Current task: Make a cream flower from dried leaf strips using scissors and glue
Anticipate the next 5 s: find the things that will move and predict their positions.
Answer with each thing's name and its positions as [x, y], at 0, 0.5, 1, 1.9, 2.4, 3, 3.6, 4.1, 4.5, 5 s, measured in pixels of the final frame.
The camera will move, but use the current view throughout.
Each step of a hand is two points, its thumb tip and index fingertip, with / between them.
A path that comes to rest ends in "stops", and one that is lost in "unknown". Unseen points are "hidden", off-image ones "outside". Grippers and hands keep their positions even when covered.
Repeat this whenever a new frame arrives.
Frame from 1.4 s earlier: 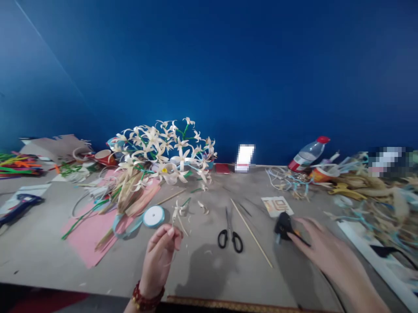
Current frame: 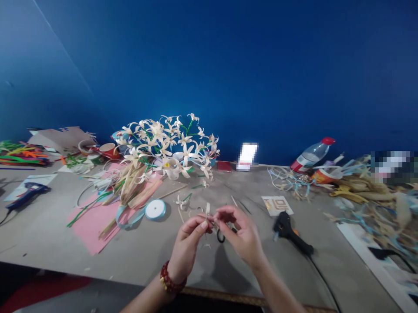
partly made cream flower on a thin stem: [208, 214] [209, 219] [213, 219] [205, 213] [211, 217] stops
left hand: [206, 223]/[210, 228] [209, 227]/[217, 233] [210, 227]/[215, 234] [206, 224]/[210, 225] [210, 225]/[214, 230] [212, 227]/[216, 233] [212, 228]/[216, 234] stops
right hand: [219, 219]/[217, 213] [220, 224]/[221, 218] [219, 233]/[217, 217] [218, 227]/[218, 228] [223, 221]/[221, 225] [223, 221]/[220, 223] [223, 222]/[220, 223] [222, 223]/[219, 222] [220, 222]/[218, 221] [219, 223]/[217, 219]

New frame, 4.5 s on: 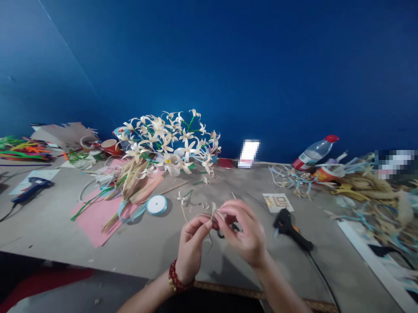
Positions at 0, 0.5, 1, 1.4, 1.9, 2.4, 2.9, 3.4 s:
partly made cream flower on a thin stem: [213, 214] [213, 214] [213, 213] [213, 214] [214, 215] [208, 217] [210, 227] [213, 230]
left hand: [211, 222]/[215, 226] [211, 222]/[214, 227] [211, 223]/[213, 226] [211, 223]/[214, 227] [211, 223]/[216, 229] [211, 226]/[213, 233] [212, 235]/[211, 244] [210, 235]/[212, 240]
right hand: [221, 217]/[219, 216] [219, 218]/[218, 214] [219, 218]/[217, 215] [221, 217]/[219, 214] [221, 218]/[218, 214] [223, 223]/[219, 223] [215, 232]/[212, 238] [216, 233]/[215, 239]

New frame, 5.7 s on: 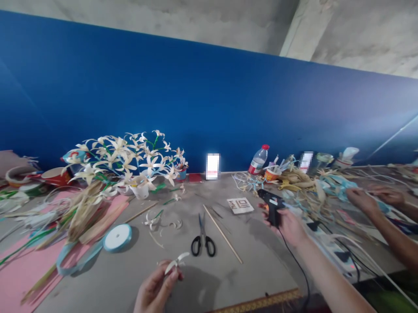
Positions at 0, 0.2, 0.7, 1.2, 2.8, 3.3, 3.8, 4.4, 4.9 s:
black hot glue gun: [272, 206] [266, 218] [217, 273] [213, 271] [216, 287] [216, 286] [222, 289] [244, 227] [245, 232]
partly made cream flower on a thin stem: [176, 263] [178, 255] [183, 250] [183, 251] [184, 252] [185, 250] [187, 249] [155, 223] [156, 224]
left hand: [177, 271]/[178, 277] [180, 266]/[181, 274] [184, 262]/[186, 268] [186, 262]/[187, 269] [188, 267]/[187, 279] [186, 264]/[186, 273] [186, 260]/[187, 271] [157, 232]/[157, 238] [156, 233]/[156, 237]
right hand: [273, 210]/[263, 208] [260, 223]/[254, 225] [211, 283]/[213, 286] [209, 282]/[211, 285] [215, 287]/[213, 284] [216, 285]/[210, 283] [215, 290]/[213, 282] [251, 235]/[248, 226] [194, 226]/[195, 229]

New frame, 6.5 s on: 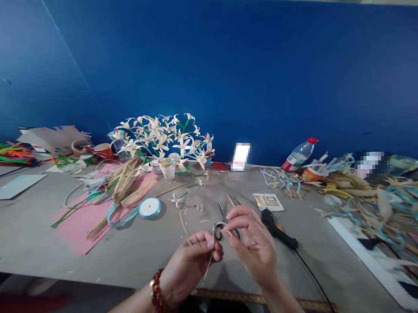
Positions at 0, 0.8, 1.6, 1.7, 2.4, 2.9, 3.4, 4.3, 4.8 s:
partly made cream flower on a thin stem: [214, 229] [221, 231] [221, 228] [220, 228] [225, 234] [228, 248] [232, 252] [219, 222] [220, 227]
curled cream leaf petal: [221, 226] [227, 231] [230, 227] [230, 227] [237, 231] [240, 242] [246, 248] hidden hidden
left hand: [216, 242]/[213, 249] [223, 247]/[222, 254] [221, 245]/[220, 253] [221, 245]/[220, 253] [227, 248]/[225, 253] [227, 250]/[229, 259] [231, 252]/[235, 262] [217, 231]/[216, 236] [217, 236]/[216, 240]
right hand: [228, 230]/[227, 232] [231, 228]/[230, 231] [239, 234]/[238, 234] [238, 238]/[237, 240] [227, 237]/[230, 241] [230, 251]/[231, 245] [230, 254]/[231, 248] [216, 243]/[213, 234] [215, 246]/[210, 235]

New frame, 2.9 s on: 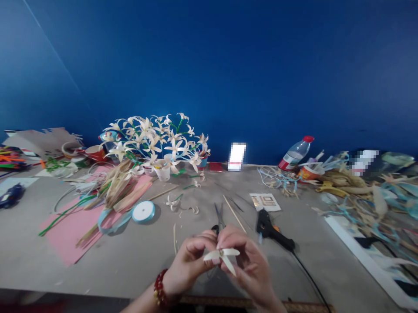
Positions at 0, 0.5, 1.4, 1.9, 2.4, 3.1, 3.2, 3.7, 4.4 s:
partly made cream flower on a thin stem: [221, 255] [225, 260] [213, 226] [214, 231] [148, 203] [107, 215] [119, 220] [47, 243] [99, 257]
curled cream leaf petal: [231, 252] [236, 260] hidden hidden hidden hidden hidden hidden hidden
thin dried leaf strip: [174, 238] [174, 238] [174, 238] [174, 238] [174, 238] [174, 238] [171, 241] [160, 245] [170, 198]
left hand: [220, 257]/[223, 266] [224, 260]/[229, 269] [211, 236]/[210, 241] [210, 241]/[209, 246] [156, 217]/[156, 219] [119, 224]/[118, 224] [124, 230]/[122, 232] [68, 250]/[64, 251] [104, 266]/[106, 273]
right hand: [223, 259]/[224, 252] [223, 262]/[225, 255] [210, 249]/[207, 239] [209, 252]/[204, 240] [224, 240]/[220, 248] [209, 237]/[203, 235] [190, 251]/[182, 240] [173, 240]/[171, 241] [181, 193]/[175, 193]

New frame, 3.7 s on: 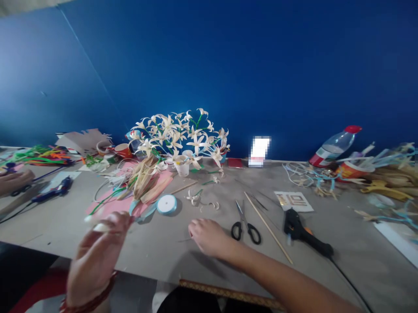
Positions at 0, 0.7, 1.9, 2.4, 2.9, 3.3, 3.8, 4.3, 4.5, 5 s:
partly made cream flower on a thin stem: [98, 225] [137, 241] [76, 239] [98, 238] [123, 236] [208, 226] [225, 213] [196, 216] [183, 215] [186, 223]
thin dried leaf strip: [189, 237] [195, 192] [213, 172] [256, 155] [204, 186] hidden hidden hidden hidden hidden
left hand: [113, 233]/[110, 233] [143, 250]/[144, 255] [94, 244]/[93, 250] unknown
right hand: [196, 233]/[194, 234] [203, 189]/[196, 188] [226, 167]/[224, 170] [270, 154]/[270, 156] [218, 181]/[217, 179] [225, 201]/[215, 202] [232, 258]/[228, 259] [246, 236]/[240, 228] [234, 229]/[228, 222] [206, 206]/[202, 203]

